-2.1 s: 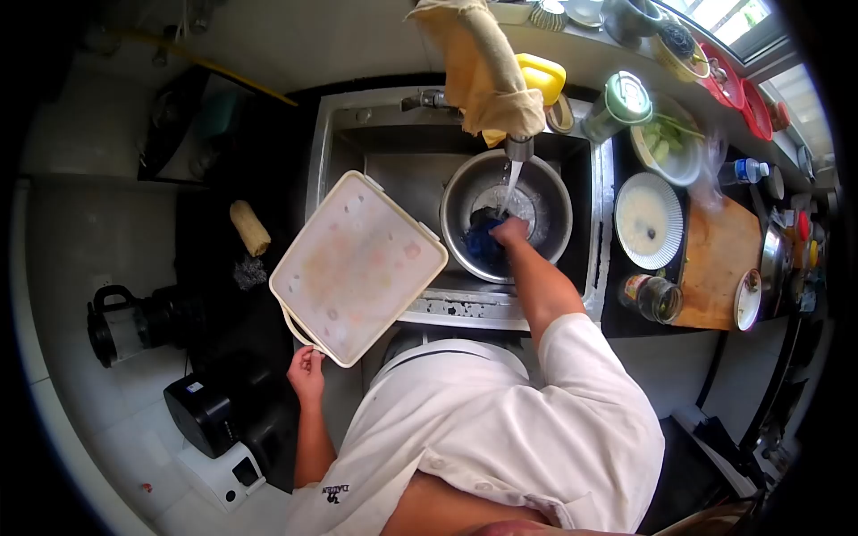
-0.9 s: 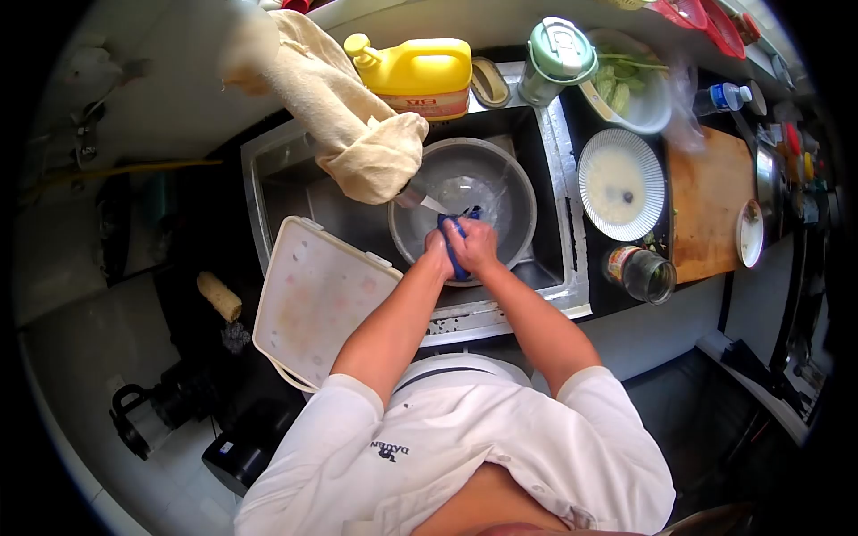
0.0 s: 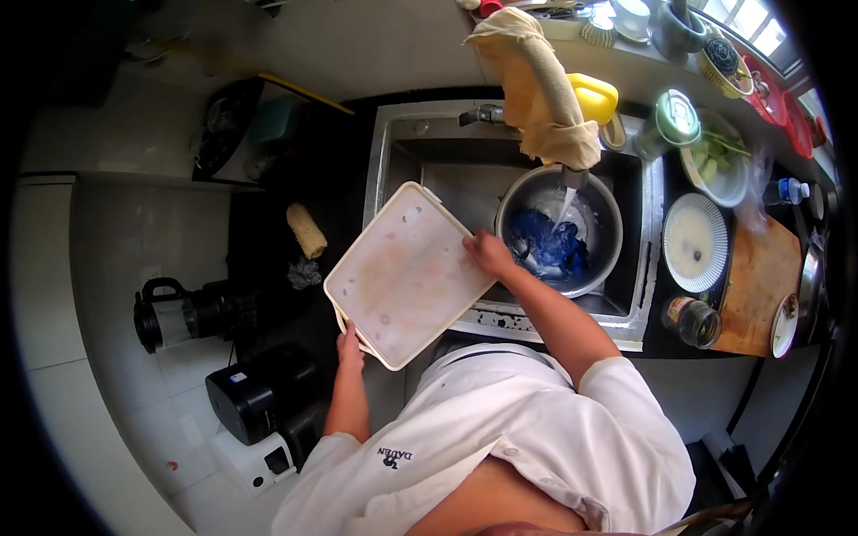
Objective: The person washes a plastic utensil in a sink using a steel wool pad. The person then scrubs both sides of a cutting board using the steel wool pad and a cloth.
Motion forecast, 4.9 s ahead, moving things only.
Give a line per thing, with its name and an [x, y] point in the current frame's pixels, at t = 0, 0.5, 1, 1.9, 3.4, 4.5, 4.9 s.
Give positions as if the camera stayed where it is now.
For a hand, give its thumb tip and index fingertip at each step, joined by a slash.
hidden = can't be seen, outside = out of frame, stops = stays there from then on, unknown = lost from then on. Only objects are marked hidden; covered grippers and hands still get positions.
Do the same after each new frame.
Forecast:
white plastic cutting board: [409, 275] [469, 250] [501, 224] [494, 224] [487, 222] stops
steel wool pad: [304, 273] [304, 273] [304, 273] [304, 273] [362, 278] [559, 226] [567, 227]
left hand: [351, 322]/[348, 326] [399, 269]/[392, 265] [425, 222]/[420, 224] [463, 252]/[456, 242] [383, 285]/[361, 274] [535, 248]/[519, 212] [520, 236]/[502, 206]
right hand: [465, 240]/[475, 238] [559, 234]/[557, 243] [575, 242]/[575, 244] [535, 269]/[544, 259] [552, 252]/[556, 250] [552, 229]/[559, 219] [561, 231]/[568, 225]

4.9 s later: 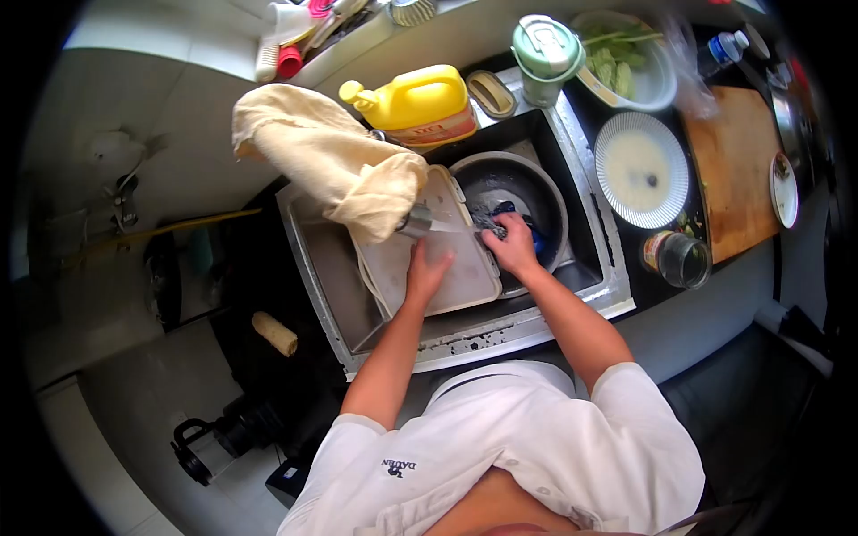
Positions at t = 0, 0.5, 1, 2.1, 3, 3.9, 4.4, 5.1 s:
steel wool pad: [491, 225] [472, 272] [363, 324] [367, 341] [352, 409] [395, 425] [401, 424] [436, 395]
yellow detergent jug: [418, 107] [418, 107] [446, 77] [323, 154] [418, 149] [549, 283] [603, 411] [607, 327]
left hand: [450, 256]/[422, 233] [455, 265]/[457, 248] [380, 312]/[371, 303] [375, 329]/[372, 314] [350, 399]/[350, 384] [393, 420]/[393, 399] [396, 421]/[401, 395] [427, 400]/[427, 376]
right hand: [486, 233]/[493, 221] [465, 277]/[477, 262] [388, 112]/[375, 79] [257, 189]/[251, 182] [402, 94]/[407, 83] [592, 324]/[593, 325] [626, 448]/[627, 443] [603, 344]/[602, 339]

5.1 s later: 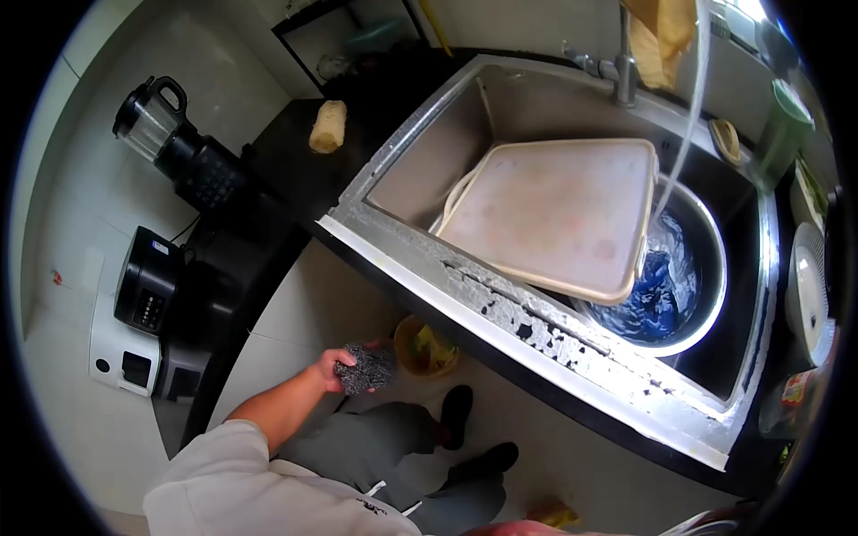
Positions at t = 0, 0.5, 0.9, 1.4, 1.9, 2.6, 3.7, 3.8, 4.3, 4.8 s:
steel wool pad: [363, 368] [336, 384] [480, 355] [540, 140] [569, 125] [628, 195] [681, 246] [677, 236] [720, 246] [729, 291]
yellow detergent jug: [554, 515] [518, 525] [518, 525] hidden hidden hidden hidden hidden hidden hidden
left hand: [348, 360]/[380, 344] [312, 372]/[374, 348] [425, 336]/[534, 247] [541, 91]/[581, 105] [546, 108]/[590, 133] [578, 137]/[581, 136] [422, 157]/[431, 137] [436, 138]/[448, 137] [612, 103]/[641, 123] [671, 151]/[679, 177]
right hand: [534, 525]/[538, 520] [512, 534]/[511, 533] [664, 412]/[631, 460] [536, 111]/[577, 116] [538, 123]/[568, 122] [613, 193]/[620, 188] [666, 231]/[667, 241] [662, 224]/[665, 232] [706, 231]/[711, 234] [717, 279]/[717, 285]

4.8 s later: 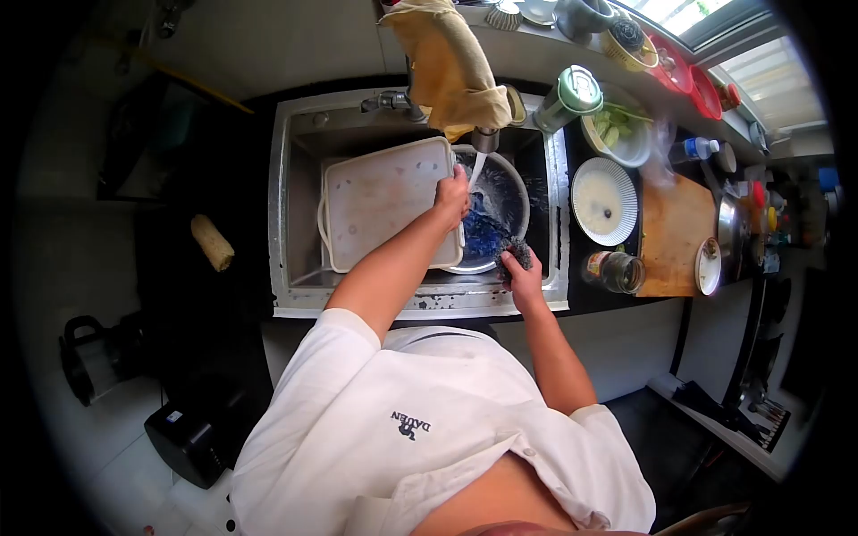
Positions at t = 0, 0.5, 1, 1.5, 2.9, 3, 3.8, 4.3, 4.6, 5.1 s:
white plastic cutting board: [390, 205] [390, 205] [390, 205] [390, 205] [390, 205] [390, 205] [405, 212] [395, 215] [350, 208] [340, 215]
steel wool pad: [515, 253] [514, 242] [505, 234] [493, 220] [444, 224] [427, 225] [438, 174] [442, 199] [372, 207] [322, 191]
left hand: [462, 168]/[471, 189] [456, 169]/[469, 179] [441, 159]/[454, 172] [364, 222]/[361, 219] [386, 153]/[365, 135] [377, 185]/[351, 178] [361, 216]/[331, 206] [372, 229]/[342, 217] [375, 299]/[369, 230] [353, 281]/[344, 239]
right hand: [504, 253]/[507, 250] [502, 242]/[505, 240] [494, 233]/[497, 231] [481, 218]/[486, 223] [442, 242]/[442, 224] [430, 253]/[426, 232] [435, 202]/[430, 186] [425, 215]/[434, 195] [354, 233]/[366, 205] [328, 226]/[317, 191]

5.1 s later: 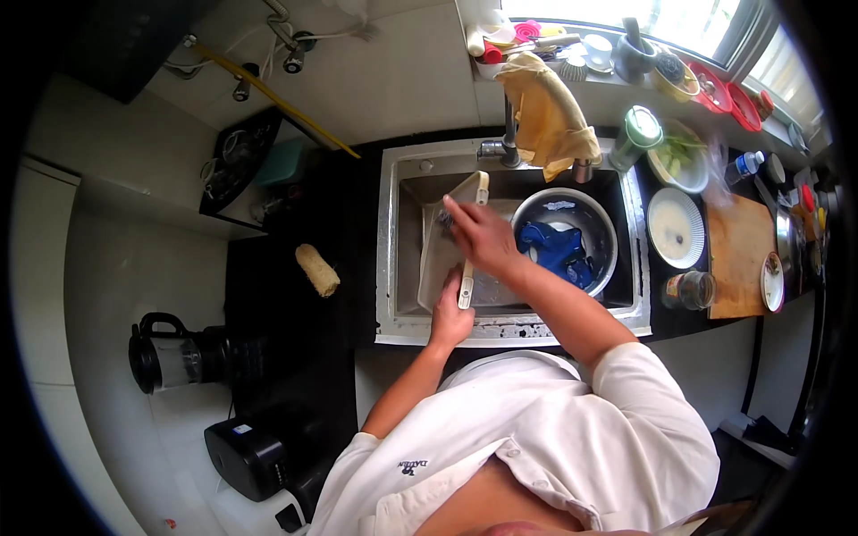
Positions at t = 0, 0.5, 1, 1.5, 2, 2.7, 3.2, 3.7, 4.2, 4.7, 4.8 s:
white plastic cutting board: [456, 244] [443, 231] [414, 233] [407, 242] [400, 243] [426, 244] [434, 244] [438, 235] [447, 232] stops
steel wool pad: [448, 217] [442, 215] [396, 245] [382, 236] [396, 203] [405, 180] [427, 181] [442, 168] [447, 180] [442, 187] [435, 210]
left hand: [467, 302]/[460, 264] [438, 295]/[433, 266] [413, 280]/[405, 274] [406, 286]/[399, 281] [403, 296]/[394, 296] [411, 297]/[408, 296] [413, 296]/[409, 295] [417, 265]/[413, 260] [426, 258]/[423, 254] [430, 250]/[427, 244] [432, 250]/[429, 244]
right hand: [451, 248]/[444, 216] [445, 239]/[437, 207] [402, 252]/[401, 232] [387, 250]/[386, 233] [396, 215]/[393, 197] [404, 193]/[403, 179] [425, 188]/[427, 173] [441, 176]/[444, 165] [449, 188]/[451, 178] [445, 204]/[447, 194] [443, 217]/[443, 206]

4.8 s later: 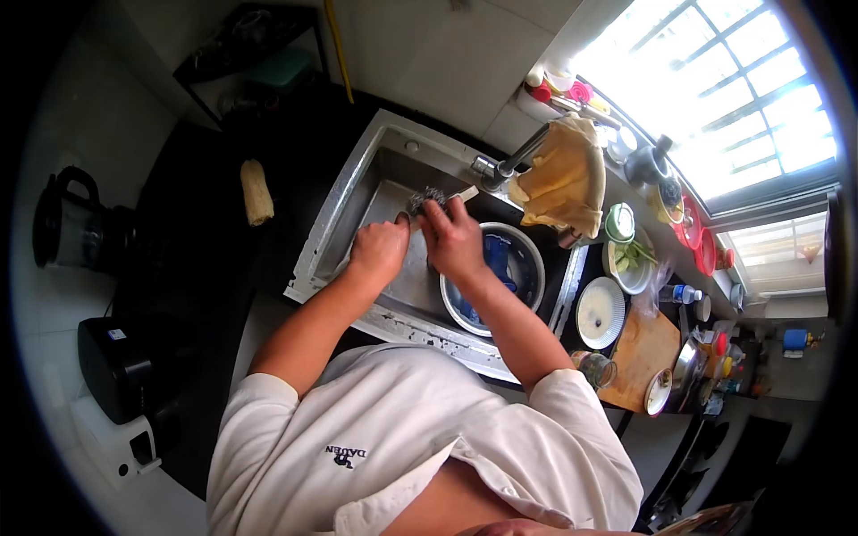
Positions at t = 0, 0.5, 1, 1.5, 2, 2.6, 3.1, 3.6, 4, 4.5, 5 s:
steel wool pad: [426, 202] [469, 181] [438, 180] [430, 182] [444, 174] [447, 170] [445, 181] [429, 192] [434, 187] [448, 172] [456, 177]
left hand: [396, 235]/[395, 228] [399, 231]/[397, 223] [393, 217]/[391, 213] [385, 220]/[386, 215] [386, 222]/[387, 216] [387, 220]/[386, 215] [390, 227]/[388, 224] [390, 228]/[389, 222] [384, 229]/[386, 220] stops
right hand: [430, 212]/[436, 202] [451, 198]/[458, 190] [440, 191]/[444, 181] [432, 192]/[438, 184] [438, 189]/[444, 184] [436, 187]/[440, 180] [440, 192]/[444, 187] [429, 203]/[434, 194] [435, 198]/[440, 191] [441, 189]/[447, 187] [456, 187]/[461, 180]

